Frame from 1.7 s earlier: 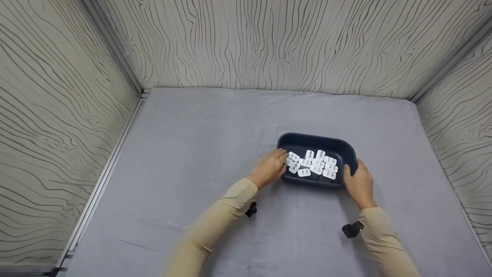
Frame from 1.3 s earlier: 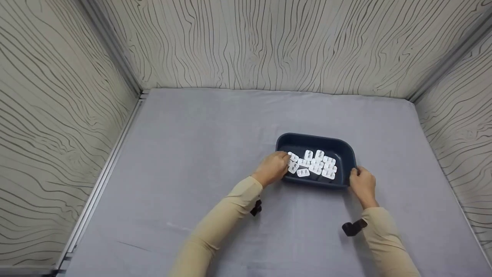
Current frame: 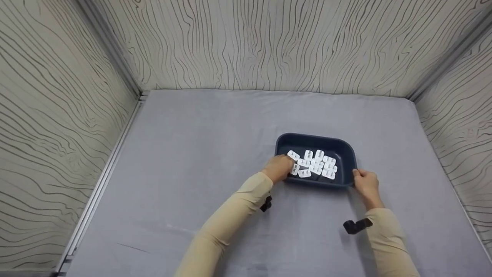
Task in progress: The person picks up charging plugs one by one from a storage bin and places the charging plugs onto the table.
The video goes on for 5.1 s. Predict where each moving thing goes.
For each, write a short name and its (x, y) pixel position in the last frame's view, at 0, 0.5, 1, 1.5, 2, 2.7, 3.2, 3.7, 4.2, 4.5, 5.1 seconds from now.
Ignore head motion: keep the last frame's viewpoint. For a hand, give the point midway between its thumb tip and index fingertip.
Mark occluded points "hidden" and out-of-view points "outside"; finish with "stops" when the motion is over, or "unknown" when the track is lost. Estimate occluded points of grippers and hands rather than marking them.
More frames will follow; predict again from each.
white charging plug: hidden hidden hidden hidden (284, 148) (270, 142) (268, 141) (267, 139) (265, 141) stops
left hand: (292, 176) (294, 173) (293, 169) (292, 165) (285, 150) (274, 146) (274, 149) (273, 150) (275, 153) (274, 156) (273, 157)

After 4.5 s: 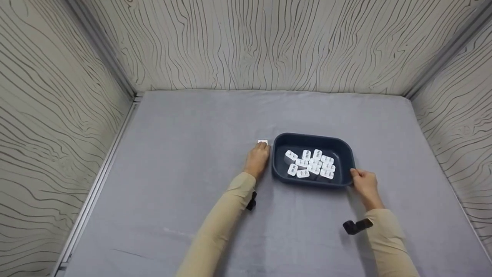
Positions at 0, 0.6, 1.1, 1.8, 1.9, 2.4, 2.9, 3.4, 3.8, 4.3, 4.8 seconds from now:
left hand: (272, 156) (271, 158) (270, 158) (278, 153) (279, 153) (289, 157) (298, 159) (299, 162) (298, 162) (295, 165) (295, 159)

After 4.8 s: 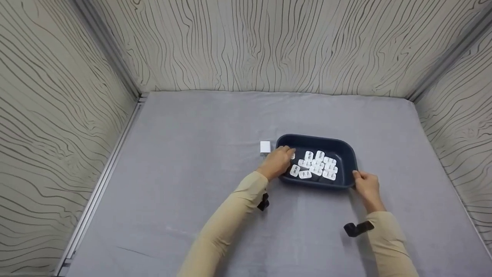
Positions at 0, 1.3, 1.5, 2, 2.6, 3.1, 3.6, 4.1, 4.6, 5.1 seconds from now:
white charging plug: (293, 156) (286, 144) (284, 142) (275, 141) (264, 143) (259, 145) (258, 145) stops
left hand: (298, 160) (292, 149) (290, 148) (281, 145) (270, 146) (265, 148) (262, 151) (264, 152) (262, 156) (263, 158)

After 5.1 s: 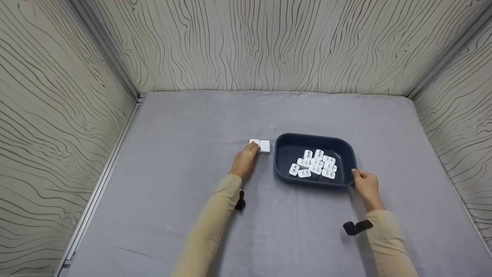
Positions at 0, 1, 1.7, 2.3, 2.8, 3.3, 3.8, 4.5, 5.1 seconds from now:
left hand: (262, 157) (265, 155) (274, 157) (285, 161) (293, 166) (299, 169) (299, 176) (299, 179) (301, 180)

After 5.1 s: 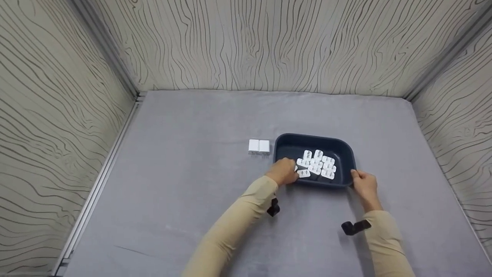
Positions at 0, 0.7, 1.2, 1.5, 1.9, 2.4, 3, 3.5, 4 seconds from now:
white charging plug: (296, 168) (295, 167) (294, 164) (292, 159) (291, 155) (288, 151) (283, 148) (280, 145) (277, 143)
left hand: (300, 180) (298, 177) (296, 174) (296, 169) (295, 164) (292, 158) (288, 154) (285, 152) (281, 150)

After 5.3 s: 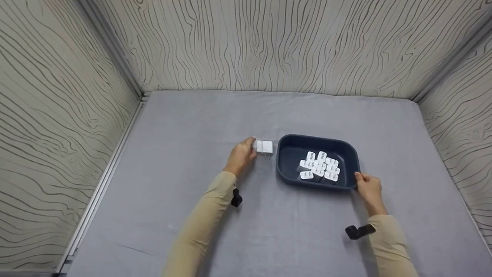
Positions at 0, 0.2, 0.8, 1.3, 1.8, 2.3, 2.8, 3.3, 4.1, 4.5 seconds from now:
left hand: (259, 151) (258, 151) (254, 153) (255, 152) (254, 153) (254, 156) (264, 158) (276, 159) (292, 170) (299, 175)

